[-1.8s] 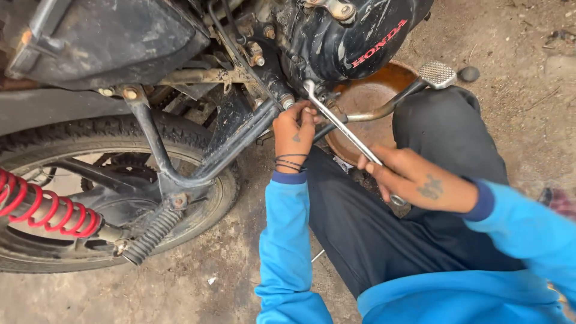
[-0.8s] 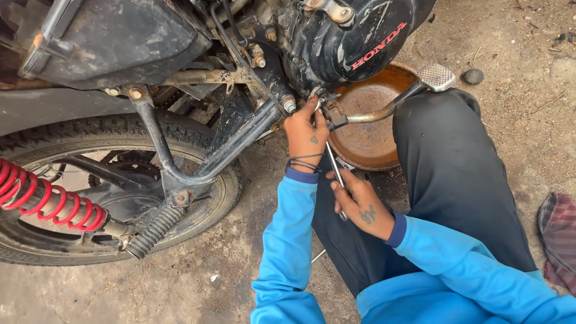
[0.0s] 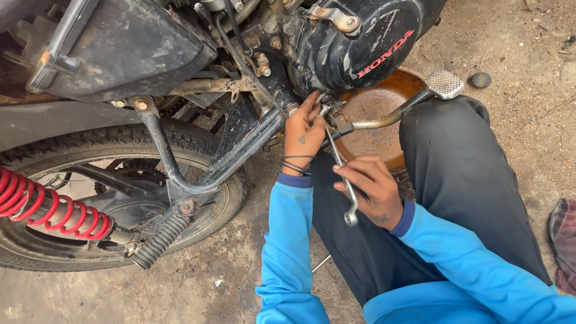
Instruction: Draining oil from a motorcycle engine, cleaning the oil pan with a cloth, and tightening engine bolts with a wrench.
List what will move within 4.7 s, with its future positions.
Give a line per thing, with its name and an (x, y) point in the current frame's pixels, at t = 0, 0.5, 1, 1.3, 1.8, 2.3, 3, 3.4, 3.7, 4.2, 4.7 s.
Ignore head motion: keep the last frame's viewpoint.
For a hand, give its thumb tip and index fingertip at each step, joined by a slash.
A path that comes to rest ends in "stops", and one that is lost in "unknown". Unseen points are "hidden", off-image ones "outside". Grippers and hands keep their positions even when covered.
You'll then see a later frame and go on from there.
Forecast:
silver ring wrench: (338, 163) (303, 57) (289, 50) (367, 137) (339, 168) (337, 166) (361, 136) (293, 52) (294, 55) (362, 143) (349, 179)
left hand: (317, 118)/(314, 92) (327, 113)/(322, 113) (321, 113)/(320, 116) (318, 120)/(314, 106) (319, 118)/(317, 103) (321, 128)/(322, 101) (322, 122)/(324, 96) (326, 111)/(317, 106) (326, 113)/(317, 110) (314, 122)/(307, 106) (321, 120)/(316, 110)
right hand: (336, 186)/(336, 162) (280, 34)/(292, 24) (276, 21)/(280, 11) (366, 135)/(368, 124) (342, 184)/(337, 170) (343, 186)/(339, 166) (349, 120)/(343, 118) (290, 48)/(298, 39) (292, 58)/(296, 49) (356, 135)/(349, 128) (358, 192)/(340, 165)

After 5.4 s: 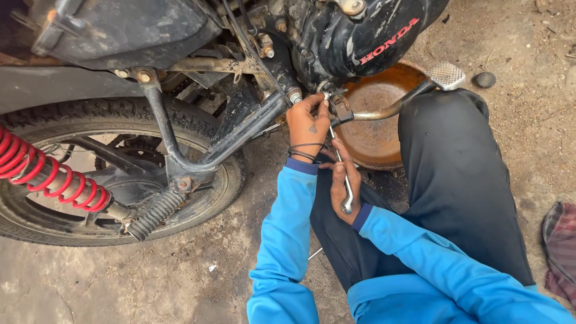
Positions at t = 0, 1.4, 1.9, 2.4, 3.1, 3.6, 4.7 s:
silver ring wrench: (337, 153) outside (485, 1) (468, 10) (449, 84) (398, 117) (338, 160)
left hand: (325, 101)/(325, 96) (328, 97)/(325, 77) (329, 96)/(322, 98) (324, 94)/(318, 98) (324, 99)/(322, 91) (325, 99)/(321, 98) (330, 111)/(320, 92)
right hand: (340, 165)/(335, 140) outside unknown

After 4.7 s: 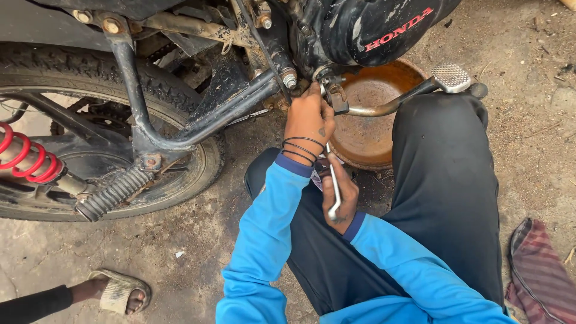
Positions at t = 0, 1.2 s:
silver ring wrench: (328, 155) (319, 144)
left hand: (327, 102)/(318, 80) (322, 87)/(323, 80)
right hand: (328, 176)/(333, 153) (309, 169)/(314, 144)

